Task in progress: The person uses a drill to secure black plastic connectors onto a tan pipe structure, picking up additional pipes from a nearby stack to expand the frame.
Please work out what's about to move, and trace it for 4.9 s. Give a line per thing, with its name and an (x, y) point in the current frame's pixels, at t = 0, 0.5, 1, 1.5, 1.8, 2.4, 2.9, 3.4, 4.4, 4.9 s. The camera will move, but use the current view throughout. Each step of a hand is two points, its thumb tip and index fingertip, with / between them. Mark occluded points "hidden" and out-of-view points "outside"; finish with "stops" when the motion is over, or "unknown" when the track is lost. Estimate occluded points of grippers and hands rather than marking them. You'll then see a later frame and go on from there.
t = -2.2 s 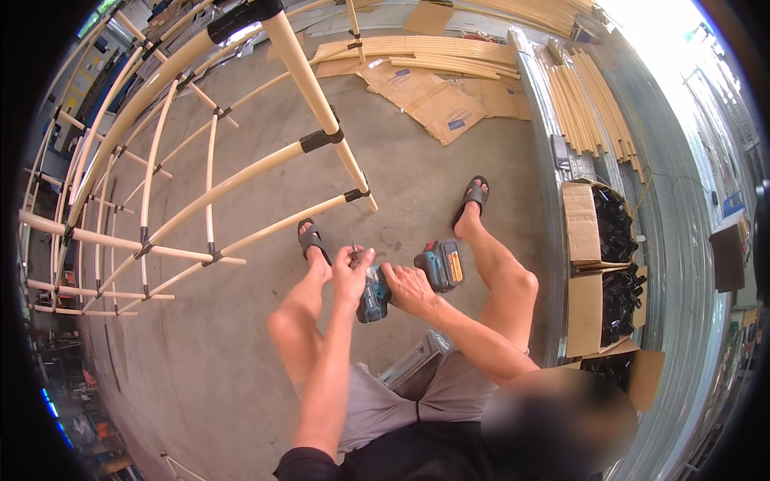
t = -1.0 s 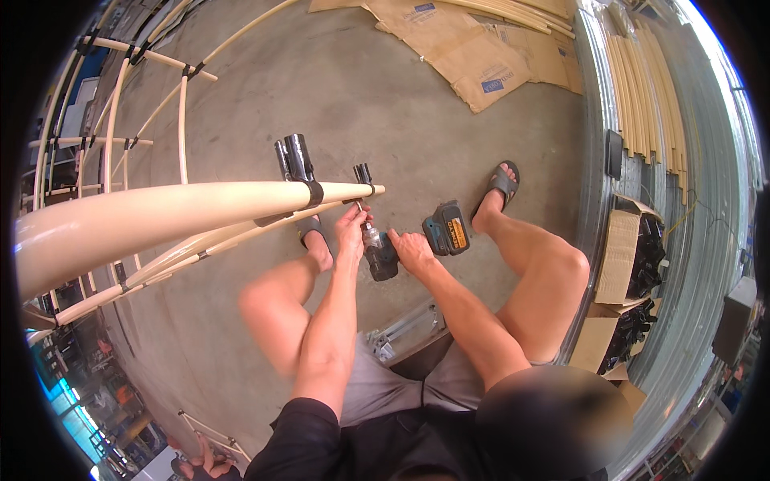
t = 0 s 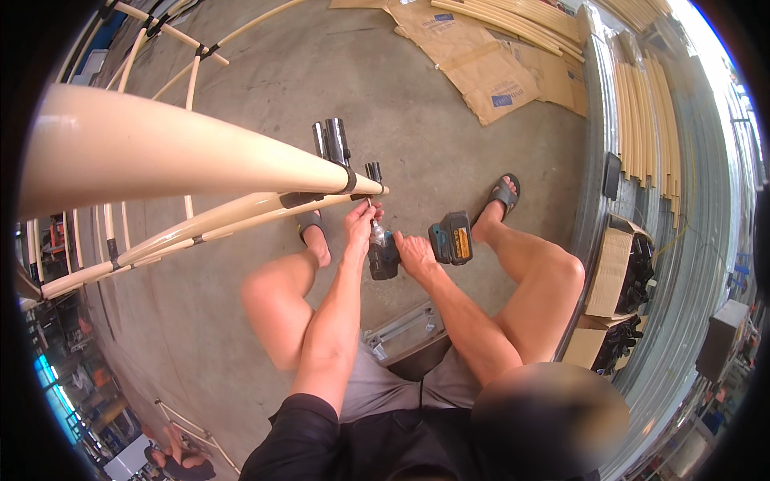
teal and black cordless drill: (411, 249) (413, 245) (413, 245) (413, 246) (413, 245) (411, 259) (393, 286) (390, 274) stops
left hand: (373, 207)/(375, 199) (373, 205)/(374, 197) (373, 204)/(375, 196) (371, 202)/(375, 196) (372, 201)/(376, 197) (365, 210)/(371, 203) (334, 209)/(341, 185) (332, 194)/(339, 178) (338, 186)/(350, 176) (340, 186)/(352, 174)
right hand: (404, 258)/(401, 238) (406, 254)/(401, 234) (405, 253)/(401, 235) (407, 254)/(401, 234) (406, 255)/(401, 234) (407, 274)/(402, 248) (396, 297)/(384, 256) (390, 285)/(377, 248) (390, 279)/(384, 251) (393, 276)/(390, 246)

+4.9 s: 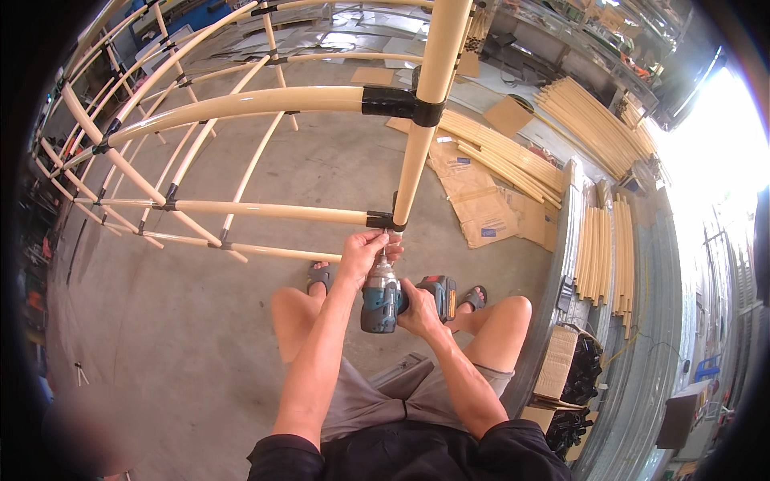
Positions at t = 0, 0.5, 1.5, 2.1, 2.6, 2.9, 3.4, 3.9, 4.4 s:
teal and black cordless drill: (396, 301) (400, 310) (411, 254) (439, 241) (432, 232) (425, 233) (431, 234) (420, 235) (436, 241)
left hand: (386, 234)/(394, 232) (394, 228)/(404, 218) (402, 135)/(416, 126) (377, 115)/(394, 79) (397, 124)/(416, 86) (393, 122)/(410, 89) (393, 126)/(411, 89) (396, 125)/(413, 90) (394, 129)/(413, 96)
right hand: (394, 311)/(399, 287) (402, 320)/(404, 281) (399, 267)/(412, 221) (447, 260)/(462, 215) (431, 261)/(455, 219) (424, 262)/(445, 218) (410, 261)/(435, 223) (411, 266)/(438, 231) (416, 271)/(438, 231)

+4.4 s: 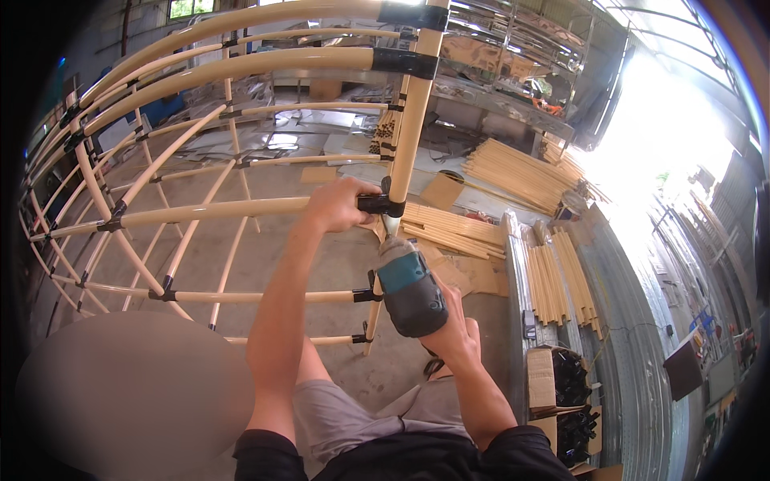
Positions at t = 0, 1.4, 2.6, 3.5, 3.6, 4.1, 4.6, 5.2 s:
teal and black cordless drill: (413, 289) (513, 151) (514, 136) (519, 142) (546, 150) (522, 98) (540, 40) (551, 61)
left hand: (370, 221)/(378, 196) (379, 51)/(394, 56) (385, 50)/(397, 56) (385, 52)/(399, 58) (385, 51)/(399, 58) (383, 53)/(396, 55) (382, 44)/(388, 17) (382, 48)/(386, 16)
right hand: (404, 312)/(413, 281) (473, 144)/(475, 142) (481, 141)/(488, 137) (485, 150)/(495, 151) (495, 151)/(502, 141) (484, 86)/(483, 86) (530, 89)/(527, 39) (511, 86)/(521, 59)

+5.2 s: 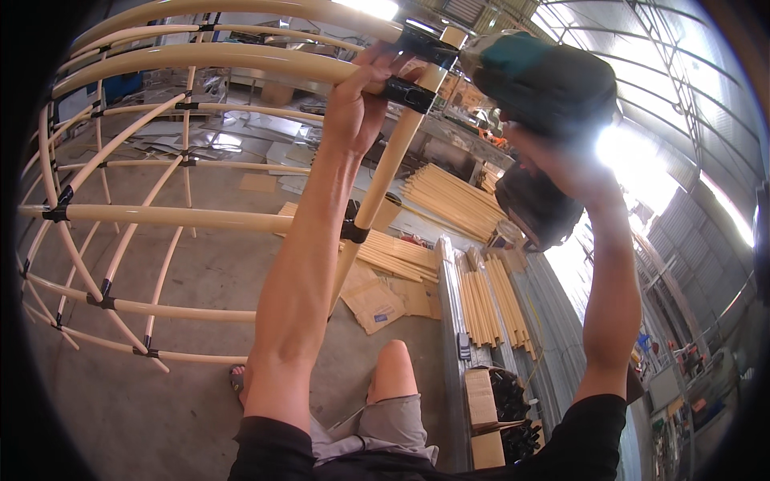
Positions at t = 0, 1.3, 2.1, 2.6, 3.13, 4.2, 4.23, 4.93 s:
teal and black cordless drill: (544, 120) (458, 268) (299, 265) (285, 373) (304, 339) (280, 390) (273, 389) (298, 385)
tan pipe with black connectors: (351, 250) (351, 250) (366, 250) (380, 252) (381, 244) (364, 246) (362, 245) (380, 255)
left hand: (387, 71)/(395, 37) (405, 120)/(404, 116) (417, 132)/(408, 133) (426, 128)/(412, 128) (426, 144)/(409, 143) (402, 179)/(381, 167) (401, 184)/(379, 173) (395, 179)/(385, 184)
right hand: (504, 137)/(514, 111) (429, 272)/(425, 268) (296, 218)/(281, 225) (260, 342)/(254, 350) (295, 308)/(283, 313) (264, 367)/(261, 376) (258, 365)/(256, 374) (288, 366)/(288, 371)

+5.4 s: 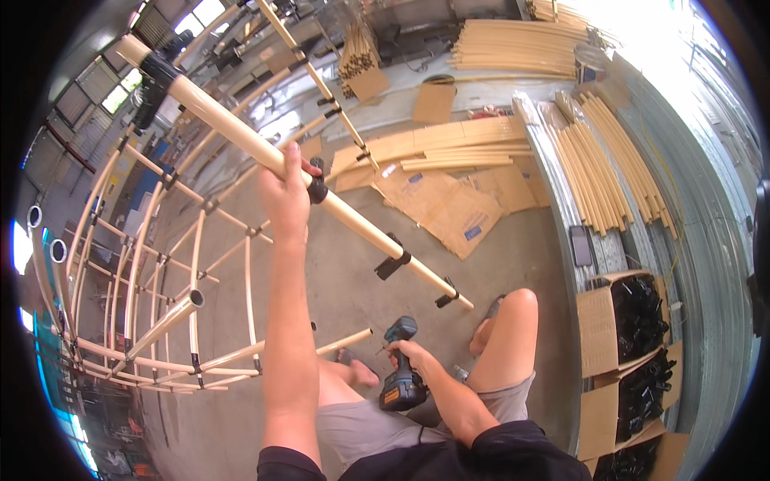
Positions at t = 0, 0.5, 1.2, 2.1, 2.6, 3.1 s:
teal and black cordless drill: (402, 363) (441, 335) (501, 289) (468, 264) (480, 257) (473, 266)
tan pipe with black connectors: (331, 203) (329, 164) (327, 136) (345, 165) stops
left hand: (295, 144)/(297, 156) (307, 121)/(310, 130) (307, 93)/(305, 102) (337, 154)/(330, 155) (480, 262)/(468, 253) (469, 272)/(457, 260)
right hand: (387, 346)/(389, 352) (418, 322)/(423, 321) (492, 279)/(495, 284) (462, 262)/(472, 254) (498, 255)/(501, 244) (642, 227)/(651, 231)

